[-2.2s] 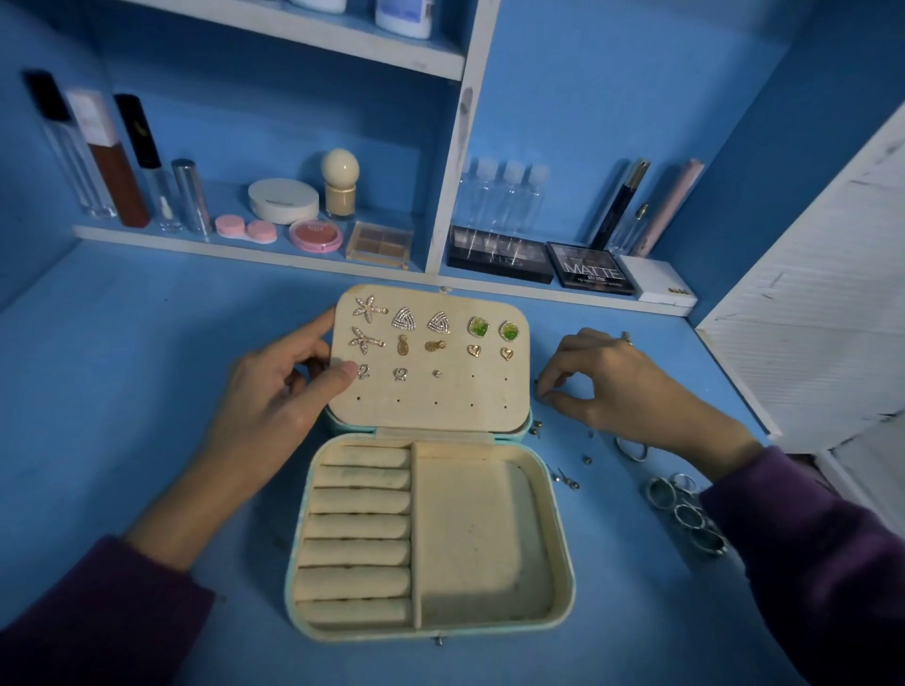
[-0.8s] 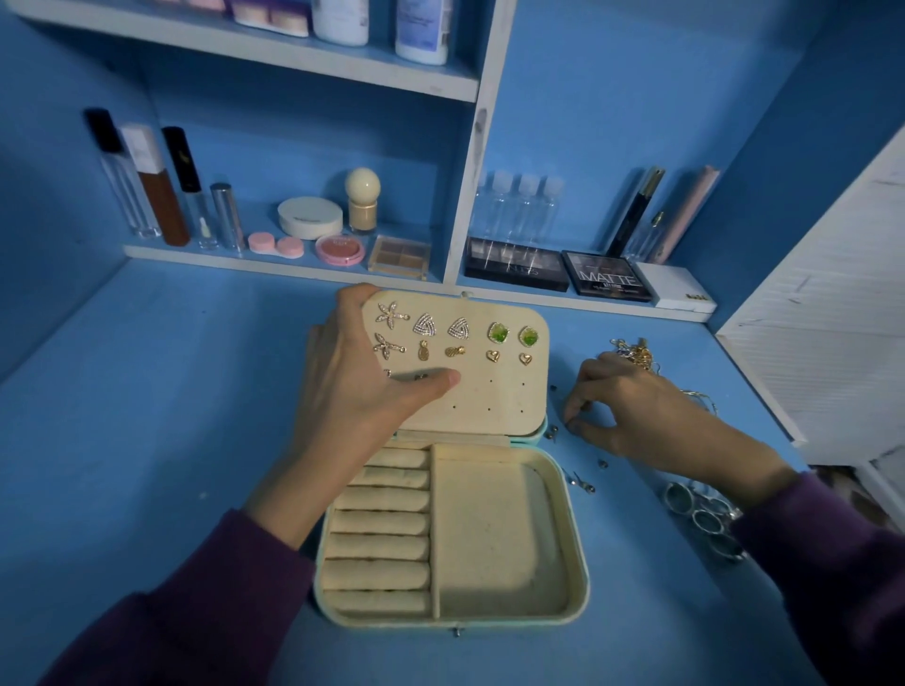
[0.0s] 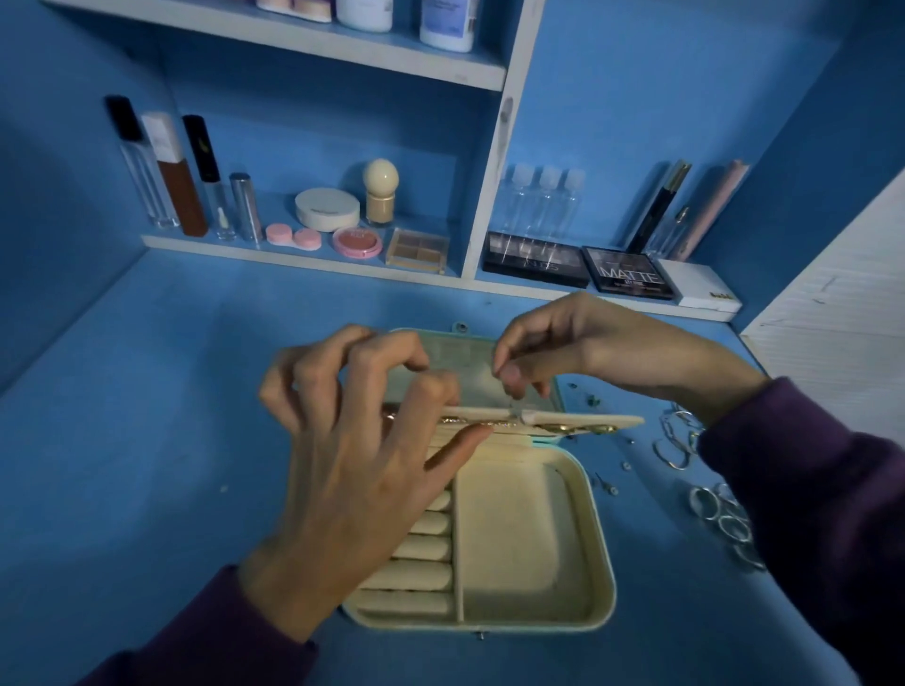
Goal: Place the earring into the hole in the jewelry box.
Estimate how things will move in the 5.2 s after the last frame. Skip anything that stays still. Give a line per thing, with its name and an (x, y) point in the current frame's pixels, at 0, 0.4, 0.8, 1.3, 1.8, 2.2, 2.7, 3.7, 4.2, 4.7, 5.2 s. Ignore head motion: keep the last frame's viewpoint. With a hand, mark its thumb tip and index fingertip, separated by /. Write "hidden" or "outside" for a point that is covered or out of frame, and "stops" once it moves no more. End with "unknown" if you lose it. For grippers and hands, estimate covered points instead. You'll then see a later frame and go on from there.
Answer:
jewelry box with hinged cream earring panel: (495, 421) (494, 445) (494, 448) (496, 450) (495, 450) (495, 452) (494, 455) (492, 455) (492, 454) (495, 421) (483, 376)
tiny earring back: (501, 378) (493, 413) (489, 418) (491, 419) (489, 423) (489, 426) (487, 433) (489, 433) (489, 432) hidden hidden
left hand: (505, 411)/(432, 382) (474, 406)/(431, 412) (463, 406)/(430, 420) (466, 407)/(431, 419) (469, 410)/(428, 418) (464, 411)/(428, 420) (471, 412)/(431, 422) (462, 410)/(429, 424) (464, 407)/(427, 424) (489, 415)/(429, 387) (482, 374)/(435, 263)
right hand: (504, 382)/(494, 381) (496, 414)/(486, 415) (494, 420)/(483, 422) (497, 421)/(483, 422) (495, 424)/(484, 426) (494, 428)/(482, 430) (491, 430)/(479, 434) (493, 434)/(486, 439) (489, 433)/(482, 436) (493, 410)/(480, 422) (579, 282)/(511, 327)

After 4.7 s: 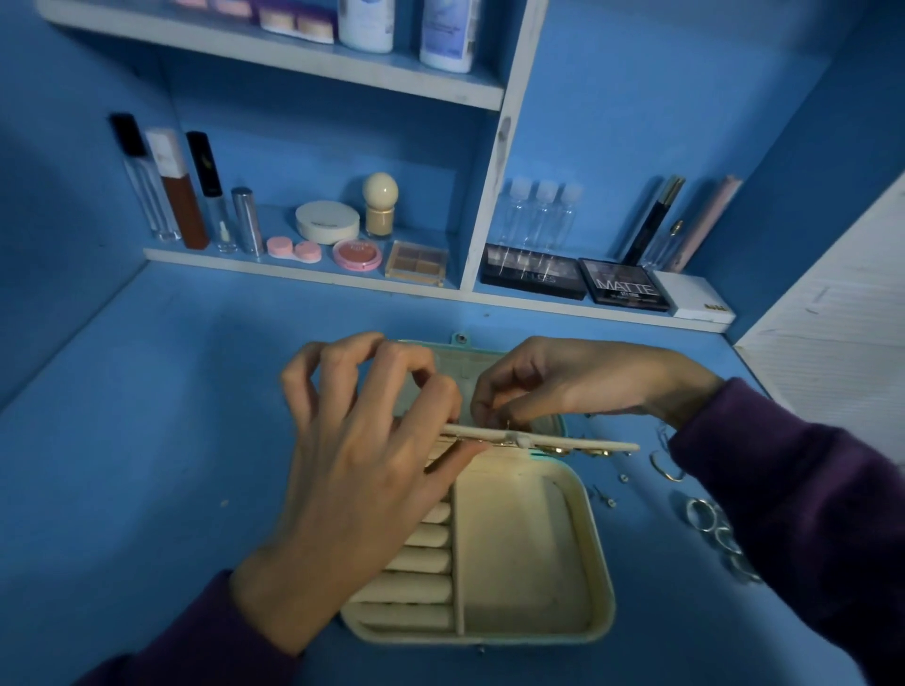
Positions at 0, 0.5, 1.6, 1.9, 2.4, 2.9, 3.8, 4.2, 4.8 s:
jewelry box with hinged cream earring panel: (495, 436) (483, 390) (469, 392) stops
small silver stud earring: hidden hidden (627, 453) (627, 453) (616, 449) (611, 449) (610, 448) (541, 399) (511, 392)
left hand: (489, 429)/(431, 403) (482, 389)/(436, 279) (385, 340)/(397, 301) (385, 341)/(395, 302) (388, 339)/(396, 301) (388, 339)/(397, 300) (389, 339)/(403, 304) (382, 333)/(397, 301) (383, 334)/(394, 294)
right hand: (492, 424)/(480, 436) (576, 297)/(510, 341) (635, 449)/(625, 447) (625, 447)/(618, 447) (614, 448)/(613, 449) (616, 457)/(610, 453) (607, 449)/(613, 452) (544, 404)/(544, 407) (517, 393)/(518, 398)

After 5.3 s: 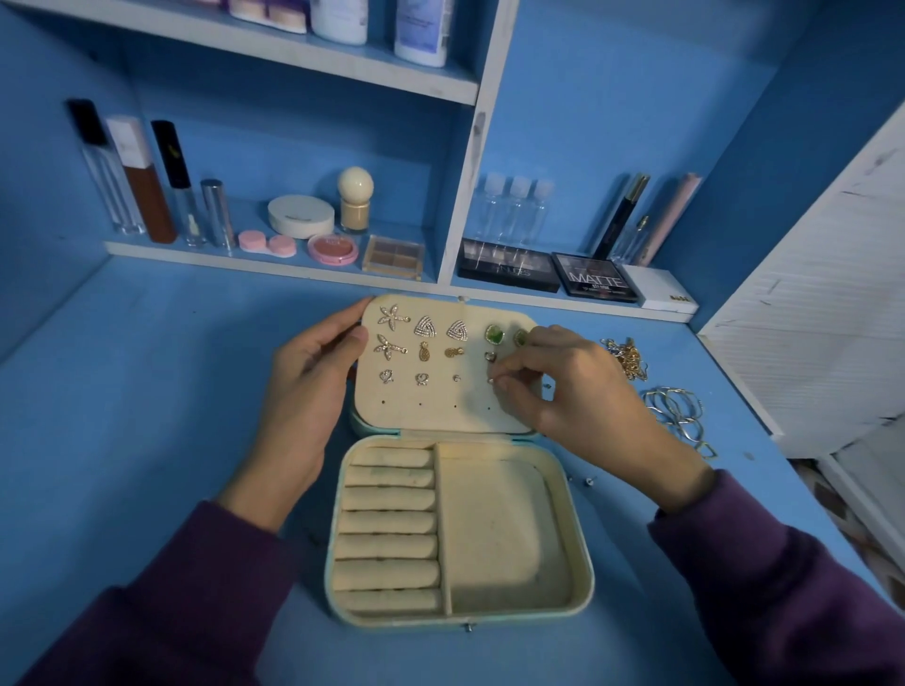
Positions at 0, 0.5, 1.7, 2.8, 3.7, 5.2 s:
jewelry box with hinged cream earring panel: (448, 380) (448, 382) (450, 381) (453, 379) (460, 372) (468, 487)
tiny earring back: hidden hidden (555, 407) (498, 318) (521, 329) (510, 444)
left hand: (362, 326)/(373, 286) (361, 329)/(377, 293) (362, 330)/(374, 292) (369, 333)/(372, 287) (475, 385)/(515, 387) (391, 457)/(486, 422)
right hand: (504, 377)/(491, 377) (570, 357)/(555, 355) (556, 412)/(559, 412) (505, 317)/(500, 322) (524, 326)/(522, 331) (513, 443)/(506, 446)

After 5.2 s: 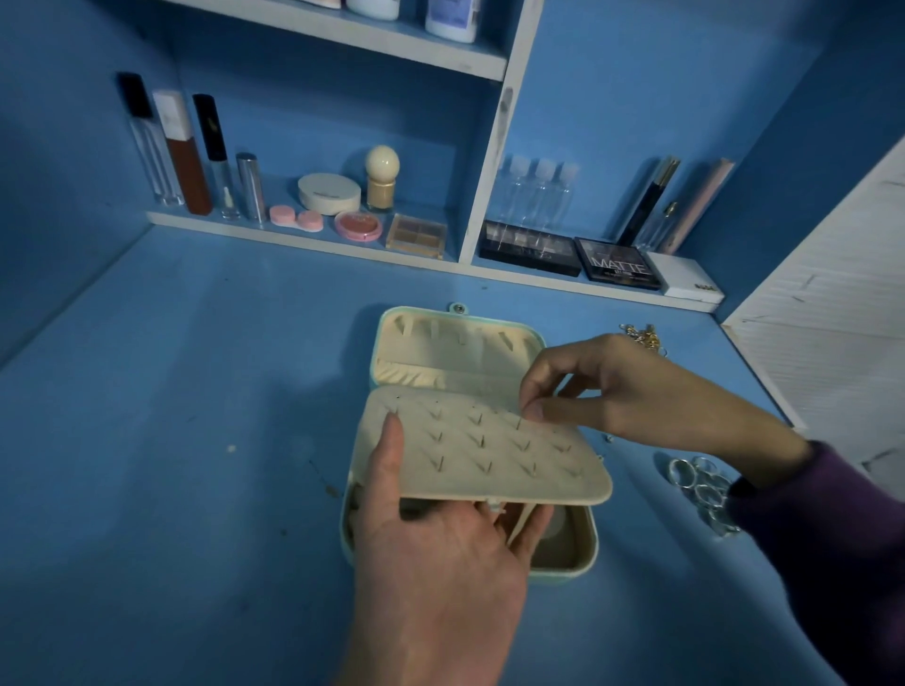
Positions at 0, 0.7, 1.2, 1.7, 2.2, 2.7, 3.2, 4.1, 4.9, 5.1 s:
jewelry box with hinged cream earring panel: (478, 446) (476, 447) (477, 446) (475, 446) (475, 447) (477, 446) (482, 355) (473, 349) stops
left hand: (406, 411)/(498, 388) (406, 412)/(493, 389) (402, 412)/(495, 395) (403, 411)/(494, 393) (402, 412)/(492, 394) (404, 414)/(497, 394) (448, 341)/(529, 373) (442, 336)/(463, 310) (387, 302)/(402, 282) (384, 309)/(412, 298)
right hand: (524, 412)/(517, 414) (522, 417)/(512, 416) (520, 422)/(508, 426) (524, 419)/(510, 425) (519, 432)/(510, 434) (523, 418)/(510, 416) (568, 386)/(532, 342) (556, 345)/(540, 313) (555, 345)/(541, 314) (563, 350)/(546, 319)

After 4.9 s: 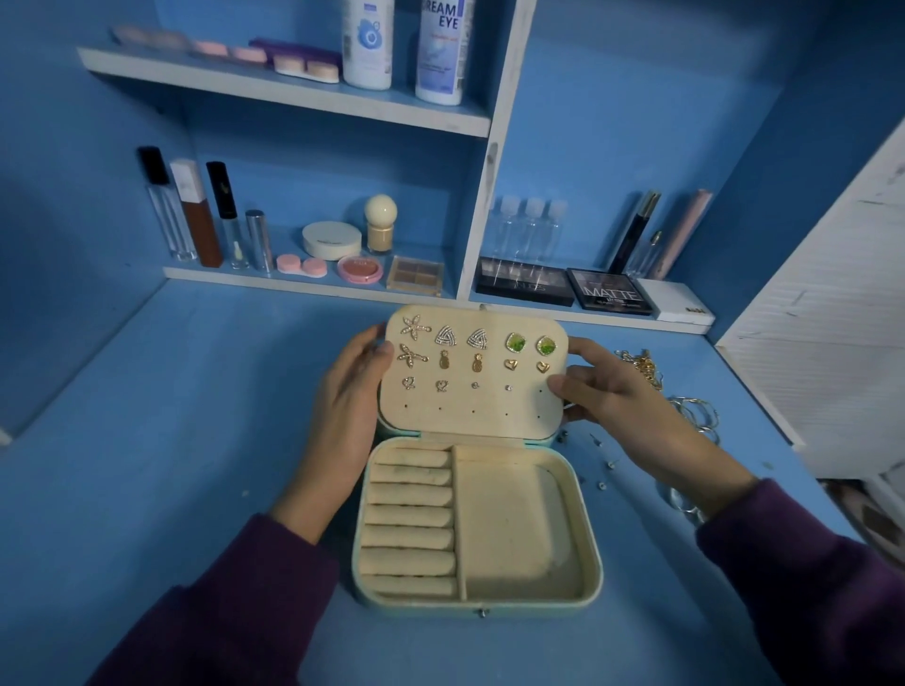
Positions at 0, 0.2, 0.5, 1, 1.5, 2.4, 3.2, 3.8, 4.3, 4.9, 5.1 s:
small dark stud earring: (611, 465) (611, 465) (611, 465) (611, 467) (591, 432) (544, 393) (536, 396) stops
right hand: (551, 377)/(536, 349) (559, 382)/(541, 353) (606, 412)/(594, 409) (611, 472)/(607, 470) (601, 442)/(592, 434) (563, 417)/(548, 396) (538, 397)/(544, 406) (556, 375)/(550, 378) (602, 383)/(586, 384) (596, 411)/(585, 410) (594, 410)/(584, 411)

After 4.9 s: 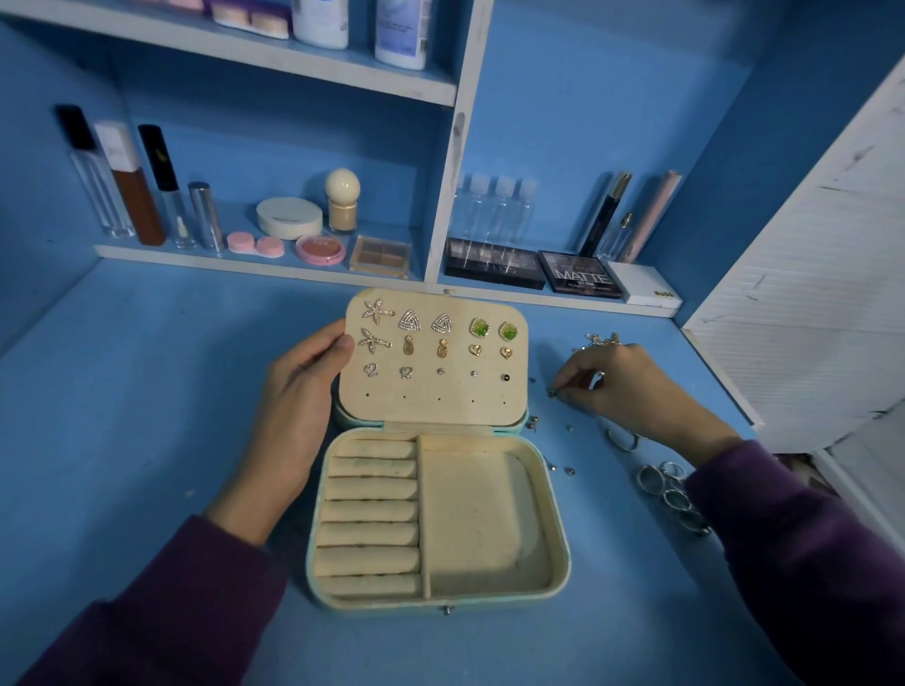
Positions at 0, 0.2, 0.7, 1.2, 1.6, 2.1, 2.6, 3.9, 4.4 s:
jewelry box with hinged cream earring panel: (434, 373) (434, 374) (435, 374) (434, 373) (436, 372) (439, 368) (444, 368) (448, 446) (449, 451)
tiny earring back: (552, 393) (551, 392) (552, 392) (555, 388) (527, 316) (526, 319) (544, 332) (532, 425) (526, 426)
left hand: (349, 336)/(363, 304) (350, 335)/(368, 311) (350, 335)/(366, 306) (351, 335)/(369, 308) (350, 335)/(369, 308) (528, 417)/(553, 394) (509, 404)/(546, 397) (428, 444)/(540, 445) (431, 450)/(531, 438)
right hand: (566, 395)/(555, 395) (564, 395)/(554, 395) (561, 395)/(552, 396) (562, 391)/(558, 391) (523, 319)/(527, 321) (526, 323)/(529, 325) (539, 337)/(543, 337) (533, 420)/(524, 424) (526, 425)/(519, 424)

